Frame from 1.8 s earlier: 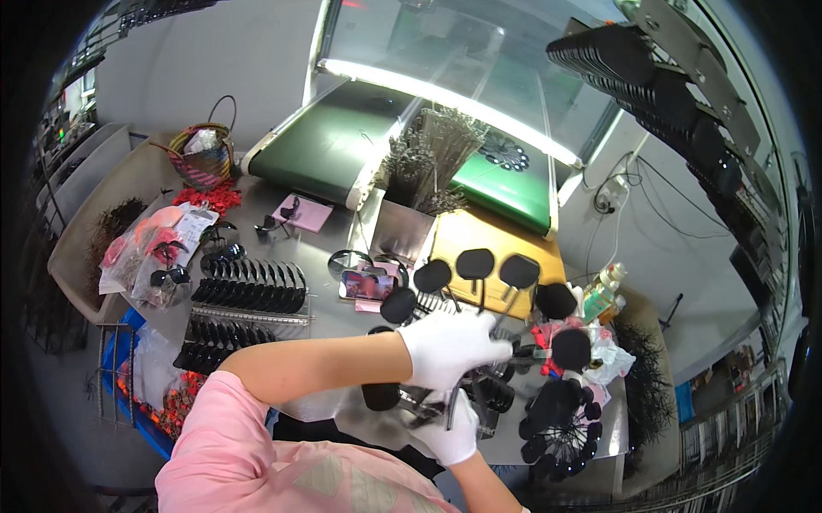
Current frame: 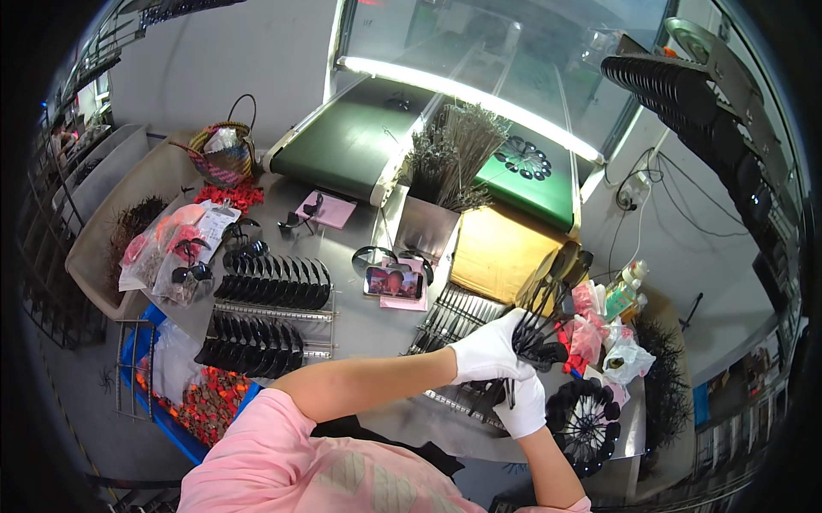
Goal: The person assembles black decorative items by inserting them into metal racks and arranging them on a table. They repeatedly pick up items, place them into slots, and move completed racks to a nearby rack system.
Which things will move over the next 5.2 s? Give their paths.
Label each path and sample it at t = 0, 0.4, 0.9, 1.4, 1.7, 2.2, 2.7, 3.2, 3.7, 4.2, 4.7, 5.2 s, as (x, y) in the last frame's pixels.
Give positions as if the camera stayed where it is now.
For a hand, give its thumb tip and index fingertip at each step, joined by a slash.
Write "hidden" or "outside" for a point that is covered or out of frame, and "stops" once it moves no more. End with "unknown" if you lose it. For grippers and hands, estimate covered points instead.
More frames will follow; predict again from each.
black spoked lens holder: (527, 346) (540, 358) (550, 378) (525, 335) (526, 382) (525, 371) (515, 340) (491, 348) (504, 363) (515, 392) (543, 226) hidden
stack of dark lenses: hidden hidden (484, 438) (500, 422) (448, 433) (454, 445) (467, 433) (456, 413) (445, 405) (439, 424) (494, 416) (484, 445)
left hand: (528, 371)/(535, 322) (552, 390)/(545, 344) (557, 373)/(601, 410) (496, 332)/(571, 323) (511, 381)/(580, 389) (494, 368)/(569, 378) (486, 335)/(559, 312) (474, 355)/(538, 308) (485, 375)/(543, 327) (486, 397)/(534, 342) (527, 228)/(569, 215) (466, 452)/(482, 451)
right hand: (499, 390)/(502, 370) (520, 383)/(510, 370) (487, 441)/(461, 435) (478, 432)/(482, 403) (461, 430)/(417, 421) (464, 441)/(422, 437) (464, 431)/(461, 404) (441, 416)/(458, 389) (422, 419)/(434, 383) (414, 419)/(426, 390) (476, 428)/(501, 393) (476, 442)/(491, 416)

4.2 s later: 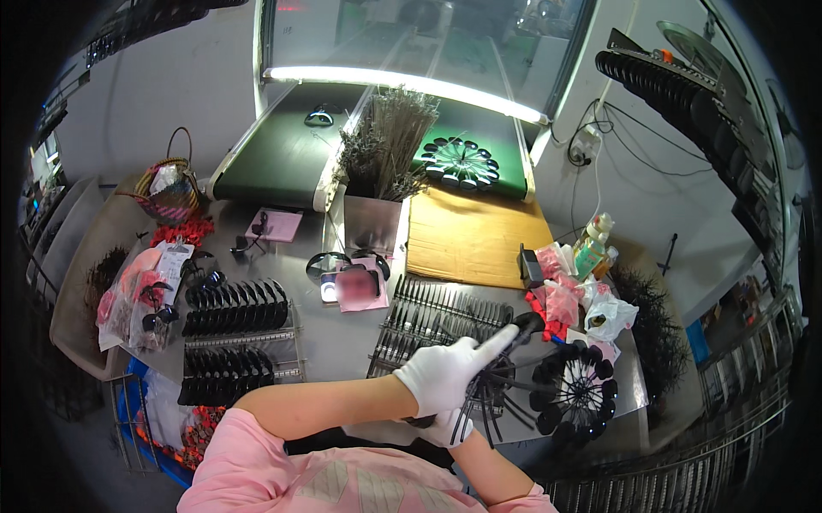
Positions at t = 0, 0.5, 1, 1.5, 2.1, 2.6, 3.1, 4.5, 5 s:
black spoked lens holder: (488, 376) (466, 200) hidden hidden hidden hidden hidden hidden hidden
stack of dark lenses: (421, 419) (472, 403) (468, 434) (380, 427) (403, 381) (393, 385) (448, 407) (454, 403) (498, 416)
left hand: (459, 385)/(497, 321) (444, 207)/(496, 182) (452, 444)/(470, 439) (393, 444)/(394, 441) (347, 407)/(354, 433) (350, 396)/(359, 422) (346, 401)/(353, 425) (390, 335)/(407, 305) (368, 149)/(355, 135)
right hand: (395, 419)/(400, 387) (458, 418)/(474, 378) (457, 434)/(465, 405) (380, 449)/(384, 402) (390, 397)/(406, 367) (388, 407)/(381, 382) (444, 432)/(451, 396) (454, 427)/(453, 403) (487, 442)/(502, 406)

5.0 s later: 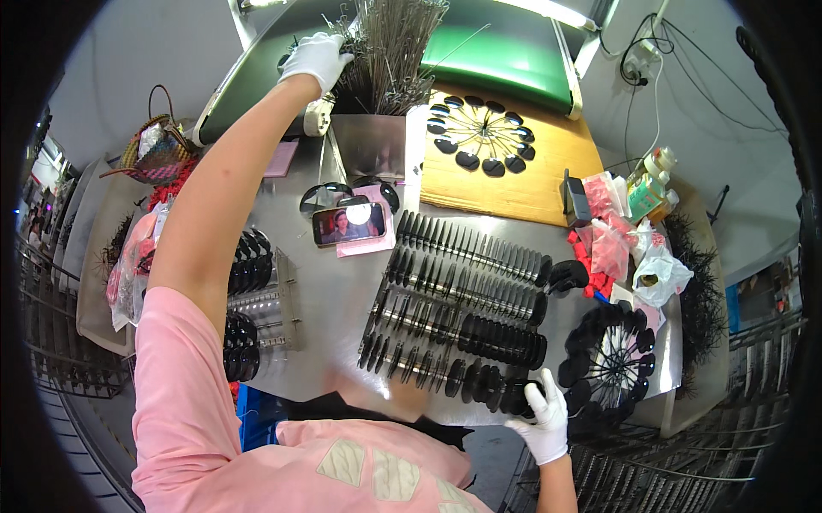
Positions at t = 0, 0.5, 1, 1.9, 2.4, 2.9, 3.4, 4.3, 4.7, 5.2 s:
metal rack of small dark lenses: (456, 308) (458, 313) (458, 298) (472, 312) (460, 308) (463, 309) (460, 307) (458, 311) (451, 316) (453, 318)
thin metal rod: hidden hidden hidden (325, 264) (302, 256) (311, 269) (310, 276) hidden hidden hidden
left hand: (354, 56)/(338, 42) (314, 24)/(314, 27) (170, 199)/(182, 188) (296, 213)/(303, 218) (293, 241)/(302, 244) (277, 229)/(293, 236) (253, 230)/(268, 232) (346, 337)/(337, 290) (353, 339)/(345, 314) (368, 339)/(365, 287)
right hand: (500, 423)/(523, 385) (500, 419)/(544, 375) (521, 393)/(525, 377) (539, 407)/(543, 391) (525, 409)/(540, 377) (531, 411)/(543, 382) (530, 412)/(537, 389) (514, 415)/(533, 384) (499, 421)/(524, 391) (460, 415)/(456, 404)

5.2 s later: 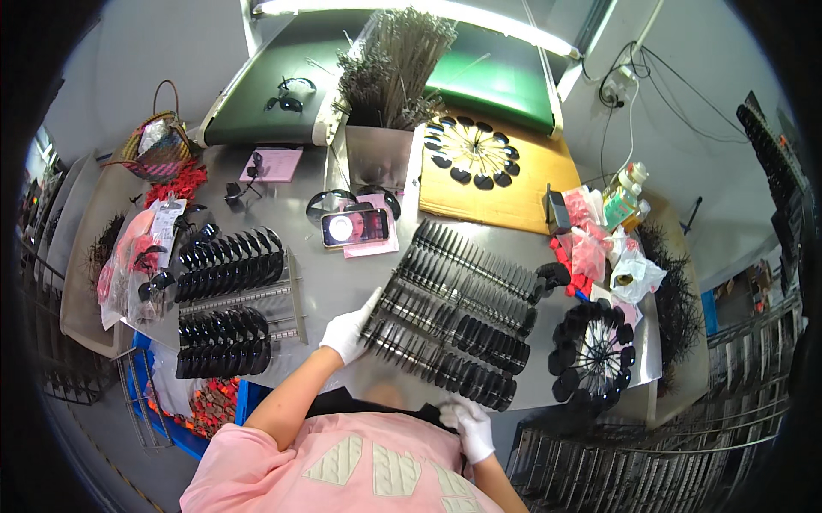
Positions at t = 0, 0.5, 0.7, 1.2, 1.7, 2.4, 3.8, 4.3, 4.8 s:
metal rack of small dark lenses: (452, 314) (489, 300) (477, 334) (474, 341) (482, 325) stops
black curved lens clip: (248, 183) (248, 183) (248, 183) (244, 189) (280, 309) (186, 342) (251, 350) hidden hidden
curved dark visor lens: hidden hidden hidden hidden (335, 327) (304, 337) (222, 317) (222, 317) hidden
curved dark visor lens: hidden hidden hidden hidden (260, 298) (184, 318) (288, 385) (317, 339) (301, 338)
left hand: (373, 335)/(371, 285) (384, 395)/(375, 408) (285, 246)/(283, 229) (233, 194)/(234, 189) (240, 367)/(228, 348) (190, 344)/(205, 354) (246, 356)/(249, 362) (139, 312)/(131, 295) (301, 359)/(294, 314)
right hand: (459, 407)/(454, 398) (511, 319)/(507, 309) (492, 324)/(490, 331) (465, 332)/(465, 335) (323, 318)/(306, 322) (302, 337)/(300, 319) (275, 356)/(262, 334) (313, 337)/(316, 307) (310, 298)/(328, 288)

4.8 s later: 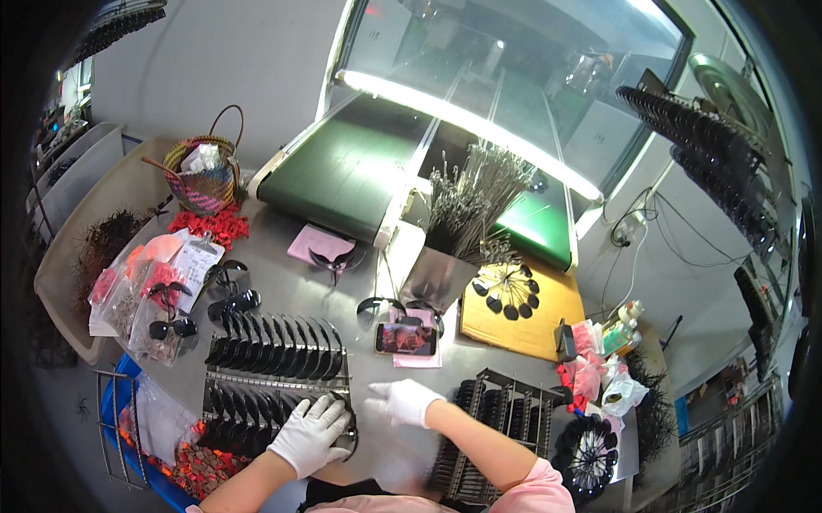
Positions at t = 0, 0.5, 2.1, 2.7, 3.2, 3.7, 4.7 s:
thin metal rod: hidden hidden (202, 411) (205, 413) (196, 411) (181, 402) (200, 414)
left hand: (346, 453)/(347, 411) (357, 451)/(355, 416) (171, 392)/(177, 393) (193, 403)/(199, 404) (189, 403)/(195, 404) (212, 407)/(218, 408) (187, 404)/(195, 398)
right hand: (367, 399)/(375, 390) (497, 243)/(499, 244) (262, 444)/(231, 411) (269, 452)/(238, 413) (274, 455)/(245, 418) (273, 455)/(246, 418) (300, 449)/(270, 414)

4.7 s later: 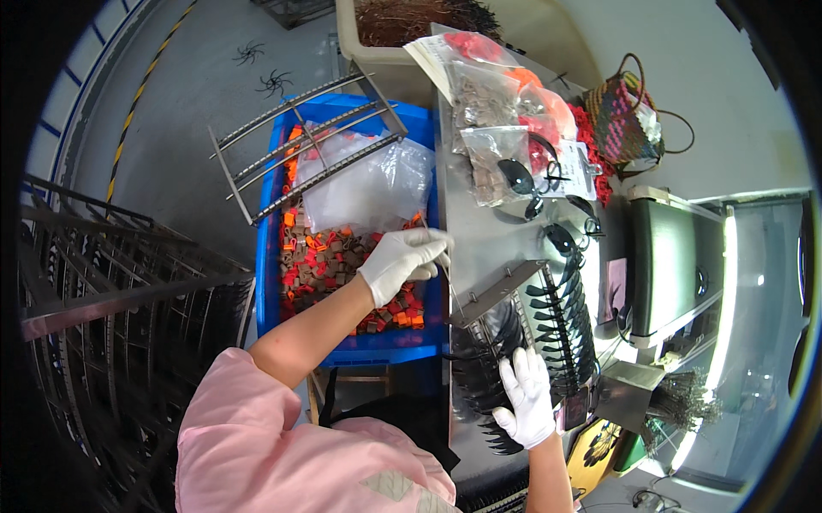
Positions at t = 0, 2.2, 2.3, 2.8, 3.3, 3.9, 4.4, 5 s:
metal rack of curved visor lenses: (520, 349) (538, 389) (513, 366) (209, 466) (205, 366) (200, 353) (208, 359) (208, 359)
left hand: (454, 256)/(457, 256) (456, 340)/(467, 324) (488, 367)/(499, 354) (228, 389)/(243, 378) (176, 333)/(182, 321) (203, 344)/(180, 307) (184, 301)/(181, 287) (151, 307)/(116, 272)
right hand: (489, 413)/(504, 363) (500, 444)/(504, 451) (490, 468)/(498, 478) (495, 487)/(508, 490) (479, 469)/(486, 467) (455, 449)/(460, 446) (455, 454)/(460, 445) (453, 465)/(458, 453)

